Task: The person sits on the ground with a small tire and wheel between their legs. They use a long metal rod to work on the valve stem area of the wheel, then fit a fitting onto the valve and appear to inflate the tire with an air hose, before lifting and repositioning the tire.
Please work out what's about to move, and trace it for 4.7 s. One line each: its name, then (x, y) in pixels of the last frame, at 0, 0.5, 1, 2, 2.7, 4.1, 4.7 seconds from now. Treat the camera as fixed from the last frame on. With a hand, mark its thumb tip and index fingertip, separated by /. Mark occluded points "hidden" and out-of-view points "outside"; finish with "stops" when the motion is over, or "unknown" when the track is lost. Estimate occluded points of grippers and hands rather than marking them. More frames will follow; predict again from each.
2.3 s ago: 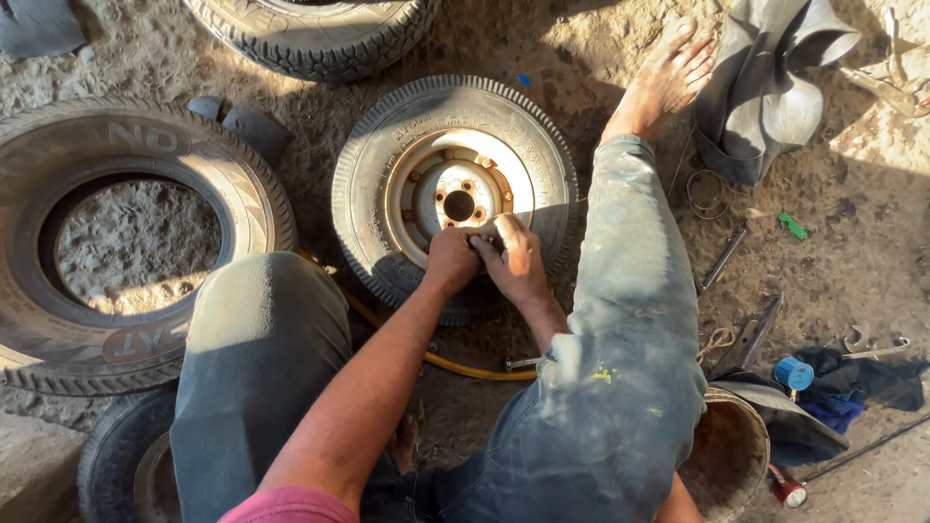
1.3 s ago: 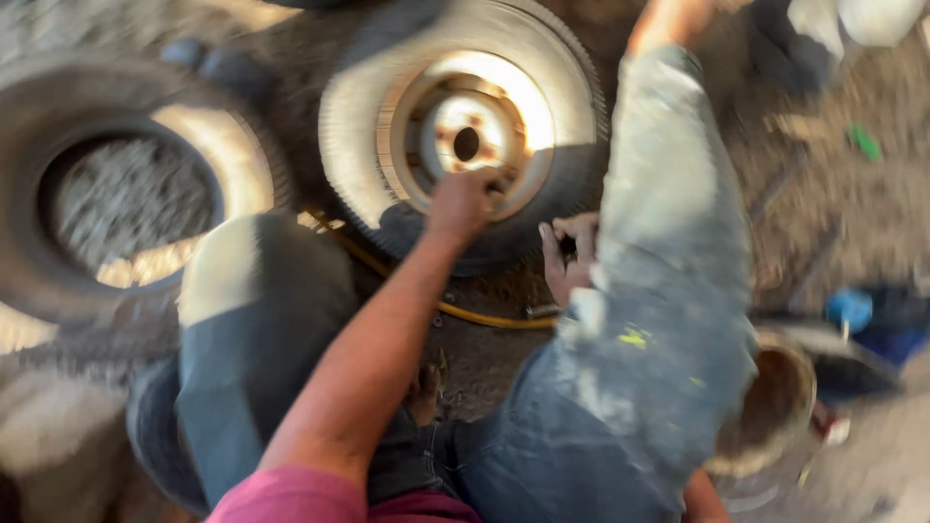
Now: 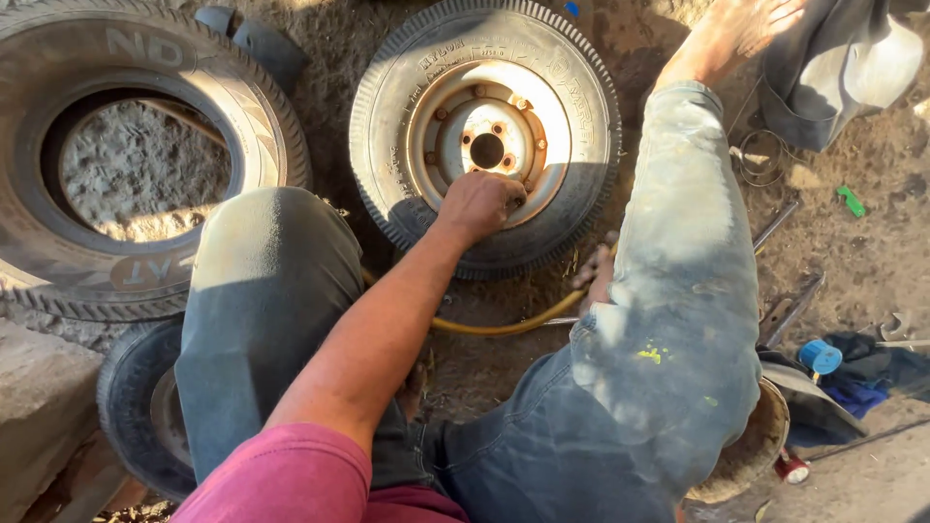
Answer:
left hand: (511, 200)/(528, 193) (511, 203)/(522, 189) (509, 200)/(512, 196) (509, 196)/(500, 194) stops

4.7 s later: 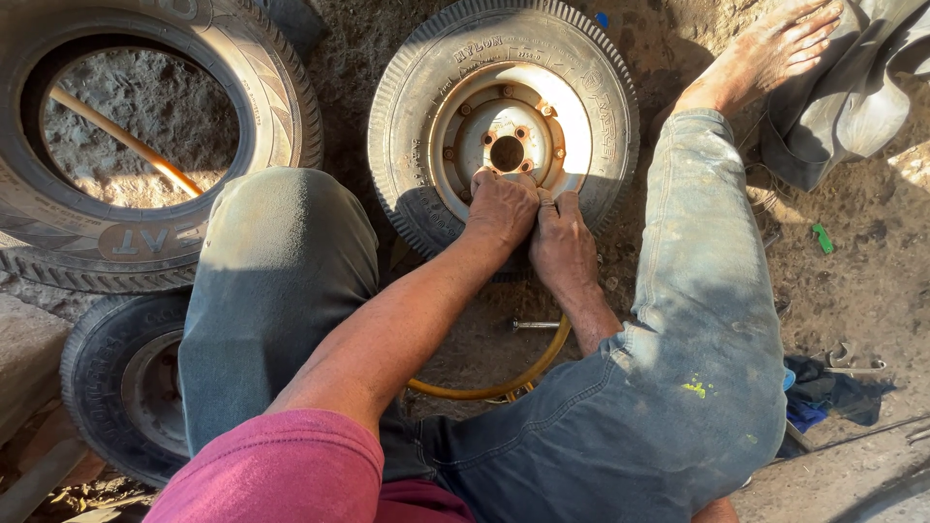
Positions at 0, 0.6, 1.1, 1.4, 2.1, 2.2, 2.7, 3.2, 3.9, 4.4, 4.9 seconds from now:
left hand: (517, 202)/(509, 199) (516, 204)/(509, 199) (514, 205)/(509, 199) (515, 203)/(509, 198) (516, 200)/(509, 202) (516, 201)/(509, 206) (517, 201)/(512, 196) (524, 188)/(525, 194) stops

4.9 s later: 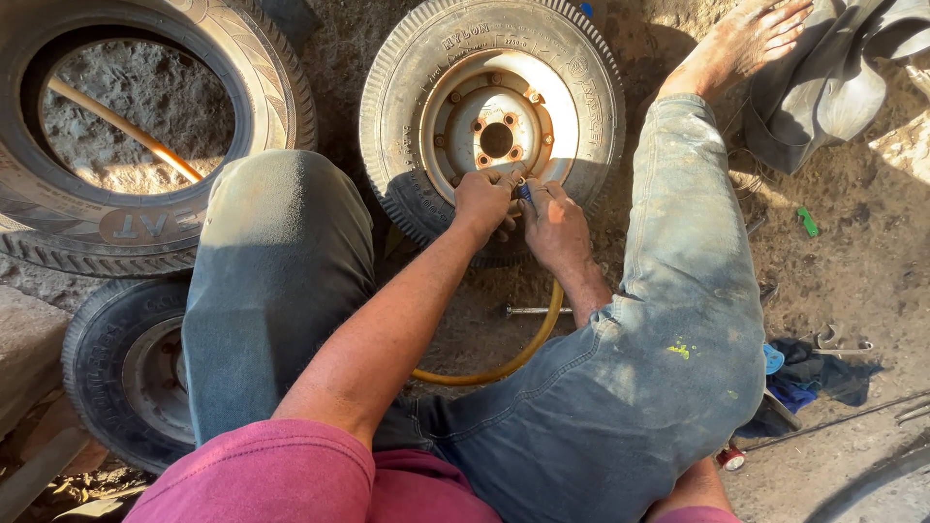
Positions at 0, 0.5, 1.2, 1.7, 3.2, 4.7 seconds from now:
right hand: (524, 208)/(532, 182) (526, 205)/(530, 182) (524, 207)/(530, 180) (523, 207)/(529, 184) (521, 208)/(527, 188) (555, 209)/(566, 189)

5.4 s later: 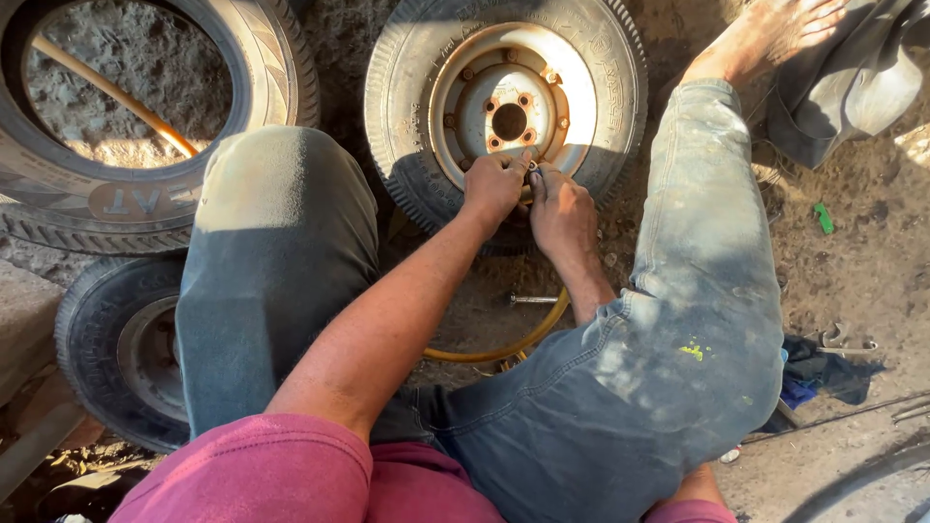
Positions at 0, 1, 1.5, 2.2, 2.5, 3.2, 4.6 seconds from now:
yellow air hose with blue nozzle: (535, 337) (536, 340) (537, 340) (538, 339) (538, 339) (103, 108) (594, 367)
left hand: (529, 150)/(528, 175) (531, 152)/(526, 177) (531, 151)/(526, 176) (531, 152)/(527, 177) (533, 151)/(528, 174) (540, 127)/(526, 144) (498, 159)/(509, 154)
right hand: (535, 175)/(538, 169) (531, 183)/(540, 175) (530, 182)/(540, 169) (531, 183)/(540, 173) (531, 186)/(543, 171) (532, 159)/(536, 157) (558, 356)/(574, 343)

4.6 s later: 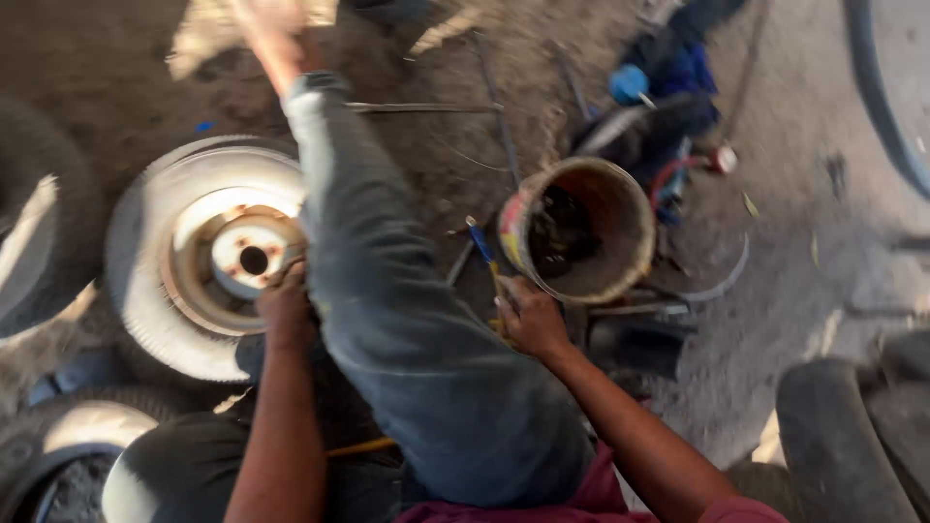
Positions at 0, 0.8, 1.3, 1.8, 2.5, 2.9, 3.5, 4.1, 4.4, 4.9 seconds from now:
small tire on a rusty white rim: (232, 259) (232, 259) (232, 259) (232, 259) (232, 259) (232, 259) (232, 259) (232, 259) (237, 261) (283, 239)
yellow air hose with blue nozzle: (494, 283) (363, 421) stops
blue pressure gauge with short blue hose: (629, 86) (629, 86) (699, 129) outside (240, 275) (260, 295) (267, 287) (249, 294) (227, 294) (222, 18)
left hand: (303, 265)/(308, 252) (326, 304)/(318, 300) (201, 339)/(181, 336) (82, 326)/(143, 304) (102, 319)/(180, 288) (126, 313)/(210, 288) (113, 314)/(211, 295) (158, 286)/(221, 285) (165, 289)/(212, 277) (298, 218)/(301, 240)
right hand: (497, 296)/(495, 275) (605, 200)/(610, 197) (654, 106)/(653, 111) outside (271, 249)/(283, 238) (292, 252)/(304, 242) (299, 263)/(310, 256) (211, 268)/(199, 228) (266, 306)/(279, 293) (274, 88)/(274, 83)

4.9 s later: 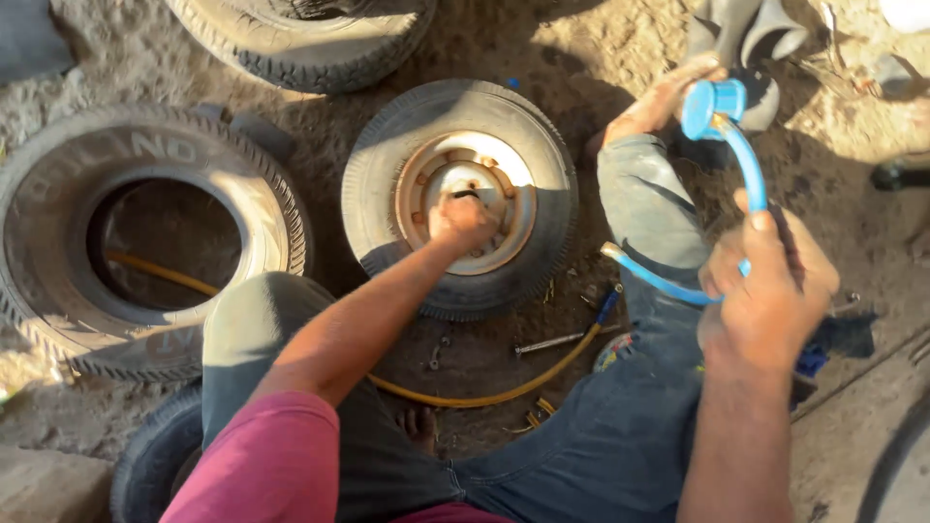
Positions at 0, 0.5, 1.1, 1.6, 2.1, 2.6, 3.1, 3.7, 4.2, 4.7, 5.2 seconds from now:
small tire on a rusty white rim: (459, 199) (444, 243) (486, 212) (491, 214) (482, 275) (488, 228) (488, 213) (498, 217) (519, 208) (248, 13) outside
blue pressure gauge with short blue hose: (713, 110) (620, 205) hidden hidden hidden hidden hidden hidden hidden (583, 199) (608, 188)
left hand: (506, 208)/(480, 217) (463, 212)/(482, 220) (469, 225)/(475, 215) (483, 224)/(496, 209) (477, 240)/(499, 245) (478, 225)/(480, 222) (481, 214)/(494, 209) (484, 221)/(492, 221) (491, 207)/(492, 210) (192, 104)/(195, 132) outside
right hand: (760, 211)/(741, 198) (599, 222)/(599, 257) (573, 214)/(527, 199) (585, 194)/(521, 186) (583, 200)/(514, 204) (589, 214)/(522, 211) (575, 203)/(531, 195) (581, 205)/(535, 195) (593, 202)/(541, 184) (745, 159)/(601, 174) (662, 166)/(640, 176)

